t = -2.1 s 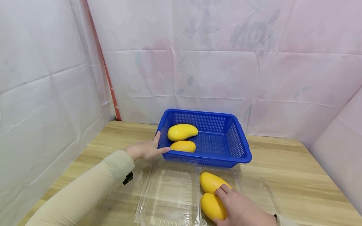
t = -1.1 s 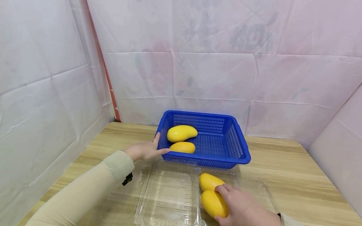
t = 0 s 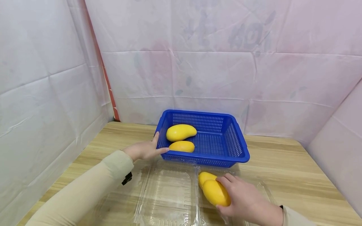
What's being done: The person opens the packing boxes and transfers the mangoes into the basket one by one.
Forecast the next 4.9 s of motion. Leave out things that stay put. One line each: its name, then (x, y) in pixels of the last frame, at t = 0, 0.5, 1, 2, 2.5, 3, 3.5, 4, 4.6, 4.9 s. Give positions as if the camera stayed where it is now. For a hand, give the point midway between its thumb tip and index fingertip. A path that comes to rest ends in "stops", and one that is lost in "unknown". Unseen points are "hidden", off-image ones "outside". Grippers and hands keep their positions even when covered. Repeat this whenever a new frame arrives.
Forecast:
small yellow mango: (217, 193) (217, 189) (217, 184) (219, 174) (221, 174) (221, 172) (221, 170) (222, 168) (223, 165) (223, 164)
right hand: (222, 197) (223, 193) (223, 188) (225, 177) (225, 177) (227, 175) (227, 174) (227, 172) (228, 168) (228, 167)

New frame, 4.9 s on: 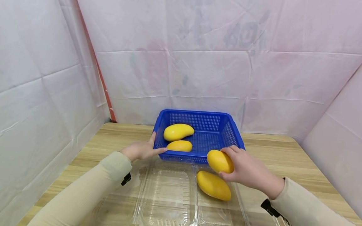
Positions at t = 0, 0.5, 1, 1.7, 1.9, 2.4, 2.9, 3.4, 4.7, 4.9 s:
small yellow mango: (221, 163) (222, 158) (222, 150) (223, 146) (223, 144) (222, 143) (222, 141) (221, 139) (213, 133) (213, 132)
right hand: (226, 165) (227, 160) (228, 153) (229, 147) (229, 147) (228, 144) (226, 143) (226, 139) (214, 132) (214, 131)

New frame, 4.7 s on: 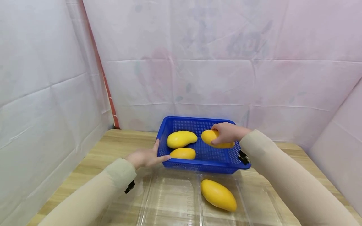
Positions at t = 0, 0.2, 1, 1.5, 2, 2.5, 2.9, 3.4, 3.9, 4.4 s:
small yellow mango: (217, 139) (217, 138) (213, 137) (213, 136) (211, 137) (212, 139) (211, 141) (210, 142) (208, 141) (209, 138)

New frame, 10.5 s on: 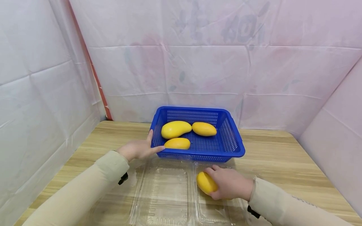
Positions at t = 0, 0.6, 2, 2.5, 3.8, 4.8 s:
large yellow mango: (212, 185) (213, 183) (218, 160) (219, 147) (211, 138) hidden
right hand: (213, 186) (215, 185) (220, 159) (219, 146) (210, 136) unknown

